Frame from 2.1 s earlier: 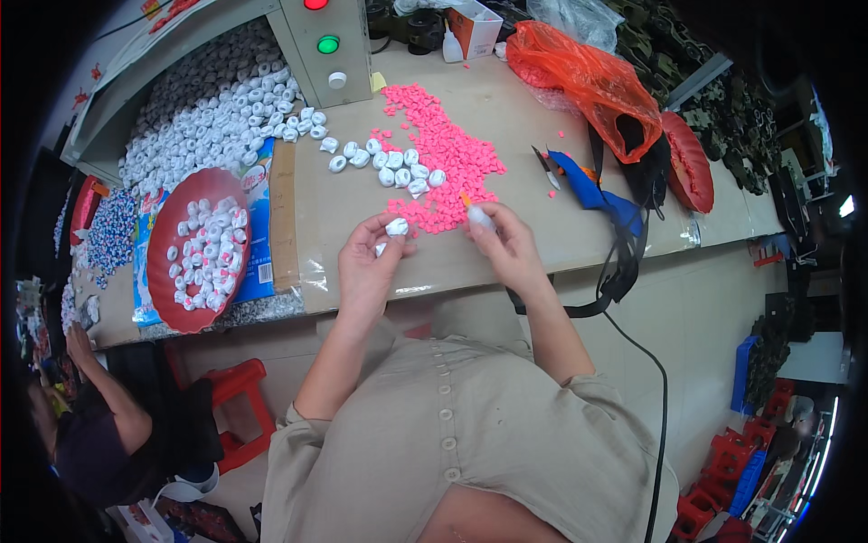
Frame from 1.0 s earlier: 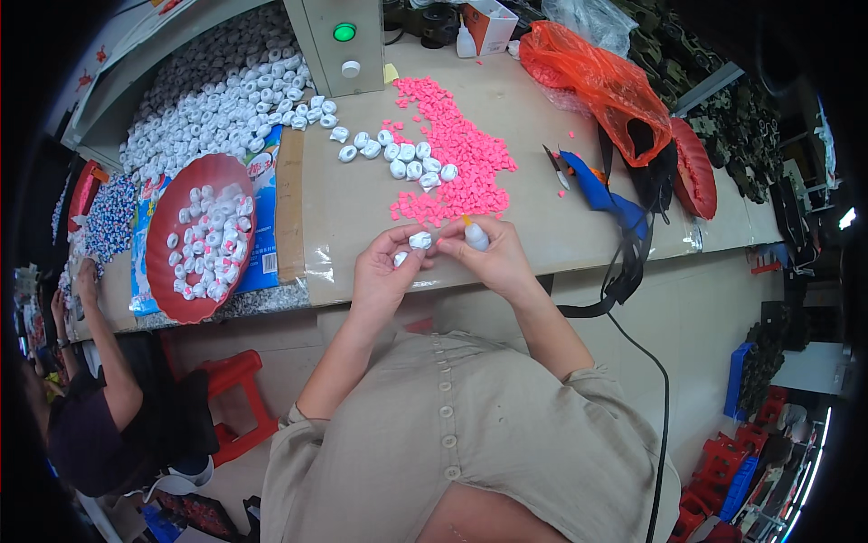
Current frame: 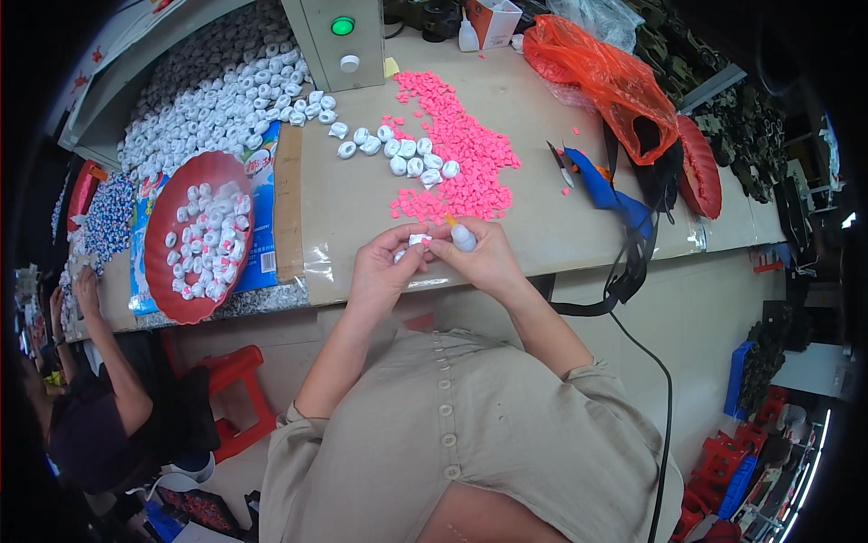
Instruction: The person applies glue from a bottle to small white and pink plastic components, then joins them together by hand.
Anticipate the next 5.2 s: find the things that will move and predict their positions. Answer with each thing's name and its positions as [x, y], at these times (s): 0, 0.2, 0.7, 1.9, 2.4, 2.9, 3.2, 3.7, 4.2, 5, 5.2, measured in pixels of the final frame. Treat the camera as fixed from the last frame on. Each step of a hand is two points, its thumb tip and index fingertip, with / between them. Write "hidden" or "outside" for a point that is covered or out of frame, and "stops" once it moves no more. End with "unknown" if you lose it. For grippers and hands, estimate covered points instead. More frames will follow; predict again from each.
small glue bottle with orange tip: [462, 238] [459, 237] [469, 233] [472, 232] [470, 234] [469, 232] [469, 233] [472, 232] [488, 220] [486, 191] [543, 191]
round white plastic piece: [419, 240] [420, 241] [379, 235] [384, 250] [386, 252] [386, 252] [385, 252] [384, 251] [384, 252] [369, 250] [368, 251]
round white plastic piece: [399, 164] [399, 164] [399, 164] [408, 233] [409, 234] [410, 235] [409, 234] [408, 232] [408, 232] [394, 229] [395, 230]
left hand: [425, 249]/[430, 231] [425, 247]/[430, 231] [388, 197]/[394, 199] [416, 240]/[412, 222] [415, 242]/[411, 222] [417, 244]/[410, 226] [417, 244]/[409, 228] [415, 241]/[409, 224] [415, 242]/[409, 223] [400, 239]/[394, 221] [401, 241]/[395, 221]
right hand: [434, 245]/[438, 240] [436, 245]/[436, 240] [463, 231]/[458, 217] [467, 237]/[475, 219] [462, 241]/[472, 225] [462, 241]/[473, 222] [462, 241]/[477, 223] [464, 236]/[475, 223] [477, 229]/[487, 212] [479, 208]/[477, 200] [530, 192]/[524, 185]

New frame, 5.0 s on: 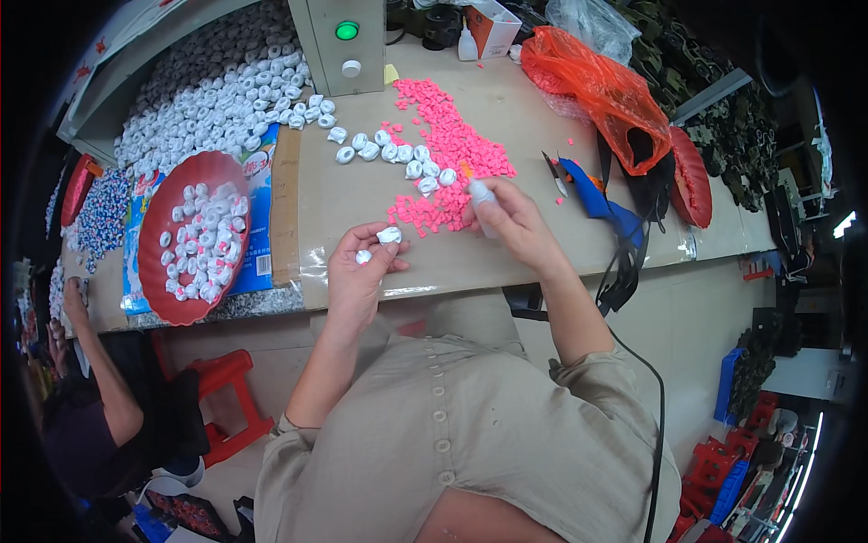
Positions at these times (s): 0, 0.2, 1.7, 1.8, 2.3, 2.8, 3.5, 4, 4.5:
small glue bottle with orange tip: [481, 200] [537, 201] [485, 236] [478, 239] [468, 241] [460, 239] [457, 235] [472, 224] [477, 222]
round white plastic piece: [364, 257] [363, 258] [391, 258] [394, 261] [396, 264] [390, 256] hidden hidden hidden
round white plastic piece: [389, 236] [390, 236] [420, 240] [423, 243] [423, 250] [417, 242] hidden hidden hidden
round white plastic piece: [345, 155] [345, 155] [345, 155] [345, 155] [345, 155] [345, 155] [345, 155] [348, 161] [406, 231]
tiny pink plastic piece: hidden hidden [445, 241] [436, 248] [429, 251] [423, 245] hidden hidden hidden
left hand: [395, 246]/[389, 228] [395, 248]/[390, 228] [424, 250]/[422, 229] [427, 254]/[425, 233] [428, 260]/[430, 239] [420, 249]/[425, 234] [200, 210]/[196, 206] [353, 174]/[345, 165] [415, 244]/[408, 220]
right hand: [474, 217]/[472, 209] [524, 201]/[518, 194] [452, 245]/[453, 239] [444, 250]/[444, 245] [434, 246]/[437, 241] [434, 245]/[434, 242] [454, 234]/[454, 224] [479, 226]/[471, 211] [477, 225]/[478, 210]

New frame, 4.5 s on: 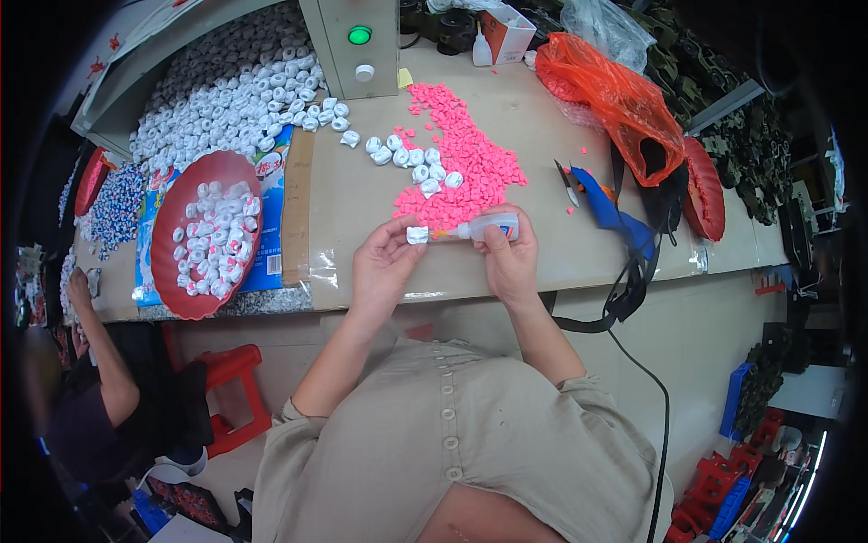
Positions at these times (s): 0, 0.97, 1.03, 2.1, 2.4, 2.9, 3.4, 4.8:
small glue bottle with orange tip: [487, 228] [481, 235] [480, 235] [482, 237] [502, 221] [494, 232] [456, 238] [464, 233]
round white plastic piece: [416, 235] [419, 239] [419, 239] [417, 238] [416, 236] [397, 229] [392, 229] [420, 240]
left hand: [425, 248]/[419, 224] [424, 252]/[422, 229] [424, 252]/[422, 229] [423, 251]/[418, 229] [423, 249]/[415, 226] [404, 237]/[396, 219] [401, 239]/[392, 219] [425, 251]/[426, 231]
right hand: [487, 232]/[489, 216] [478, 240]/[483, 230] [478, 239]/[483, 229] [476, 242]/[484, 231] [496, 229]/[502, 215] [475, 237]/[478, 220] [451, 240]/[444, 229] [431, 245]/[435, 241]

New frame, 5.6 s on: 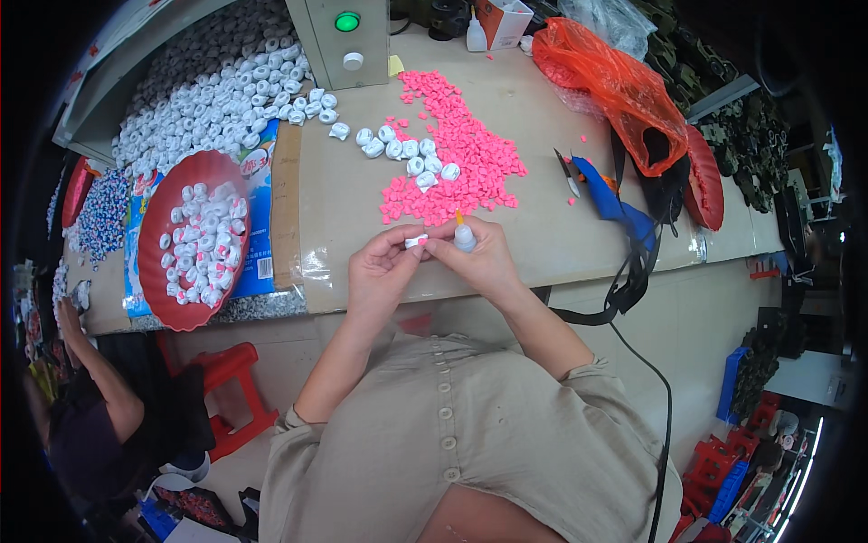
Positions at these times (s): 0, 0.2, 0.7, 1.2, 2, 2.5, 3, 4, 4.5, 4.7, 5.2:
small glue bottle with orange tip: [464, 236] [467, 239] [463, 244] [458, 242] [469, 239] [472, 242] [450, 203] [410, 137] [464, 178] [458, 213] [487, 207]
round white plastic piece: [415, 242] [416, 240] [415, 245] [412, 243] [368, 203] [356, 94] [353, 91] hidden hidden hidden [366, 267]
round white plastic piece: hidden hidden hidden hidden hidden hidden hidden hidden [359, 196] [358, 194] [388, 234]
left hand: [420, 249]/[422, 226] [421, 251]/[422, 228] [421, 253]/[423, 233] [418, 248]/[423, 230] [368, 175]/[379, 177] [346, 58]/[365, 73] [344, 60]/[367, 71] [386, 159]/[375, 157] [352, 202]/[343, 185] [366, 207]/[356, 188] [377, 233]/[380, 222]

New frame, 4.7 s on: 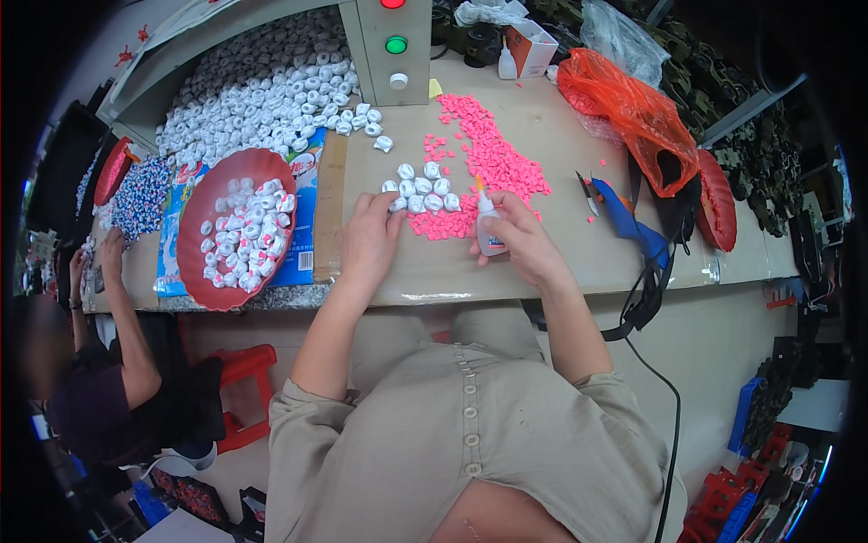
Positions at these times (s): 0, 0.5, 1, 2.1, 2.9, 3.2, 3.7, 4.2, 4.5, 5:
small glue bottle with orange tip: [488, 225] [514, 221] [505, 246] [500, 250] [499, 254] [500, 253] [500, 253] [500, 253] [530, 227] [516, 250]
round white plastic piece: [397, 204] [424, 240] [437, 251] stops
left hand: [403, 216]/[395, 198] [413, 239]/[416, 229] [443, 261]/[435, 239] [447, 264]/[439, 243] [446, 263]/[439, 244] [446, 262]/[438, 244] [444, 264]/[437, 244] [444, 264]/[437, 243] [442, 260]/[437, 242] [442, 255]/[436, 237]
right hand: [487, 216]/[480, 208] [523, 222]/[518, 212] [504, 248]/[506, 237] [493, 255]/[502, 245] [492, 259]/[503, 245] [493, 258]/[505, 244] [492, 258]/[502, 245] [495, 255]/[505, 244] [523, 236]/[533, 218] [503, 253]/[510, 239]

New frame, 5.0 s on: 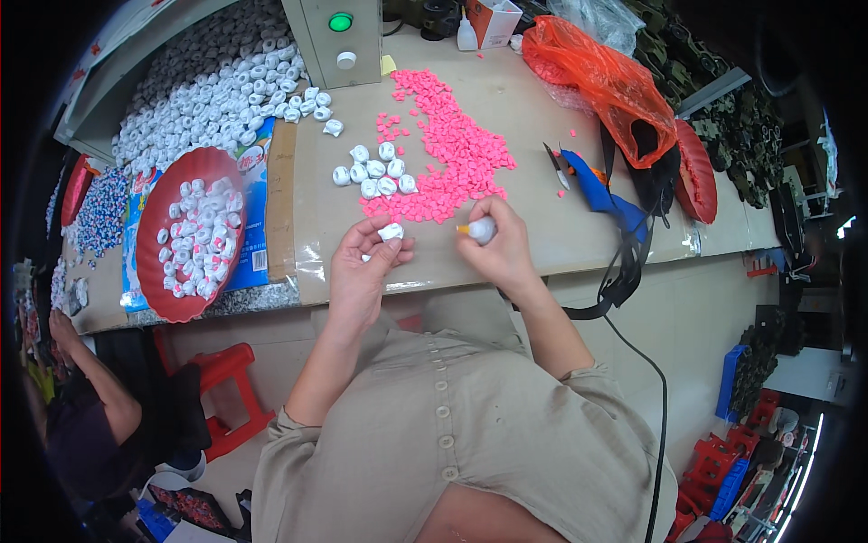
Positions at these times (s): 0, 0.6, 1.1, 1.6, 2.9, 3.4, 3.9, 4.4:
small glue bottle with orange tip: [480, 229] [475, 226] [452, 233] [447, 238] [469, 216] [464, 227] stops
round white plastic piece: [366, 257] [375, 260] [381, 266] [376, 261] hidden hidden hidden hidden
round white plastic piece: [391, 232] [402, 235] [408, 243] [402, 240] hidden hidden hidden hidden
round white plastic piece: [342, 175] [342, 175] [342, 175] [342, 175] [337, 183] [391, 230] stops
tiny pink plastic piece: hidden [436, 222] [415, 245] [409, 244] hidden hidden hidden hidden
left hand: [399, 241]/[392, 221] [407, 245]/[404, 222] [412, 253]/[414, 228] [407, 248]/[410, 228] [343, 196]/[347, 176] [400, 240]/[396, 218] stops
right hand: [466, 233]/[473, 218] [445, 230]/[446, 223] [422, 244]/[424, 237] [416, 242]/[420, 239] [468, 217]/[468, 197] [460, 231]/[466, 214] [452, 237]/[461, 221] [450, 238]/[462, 218]

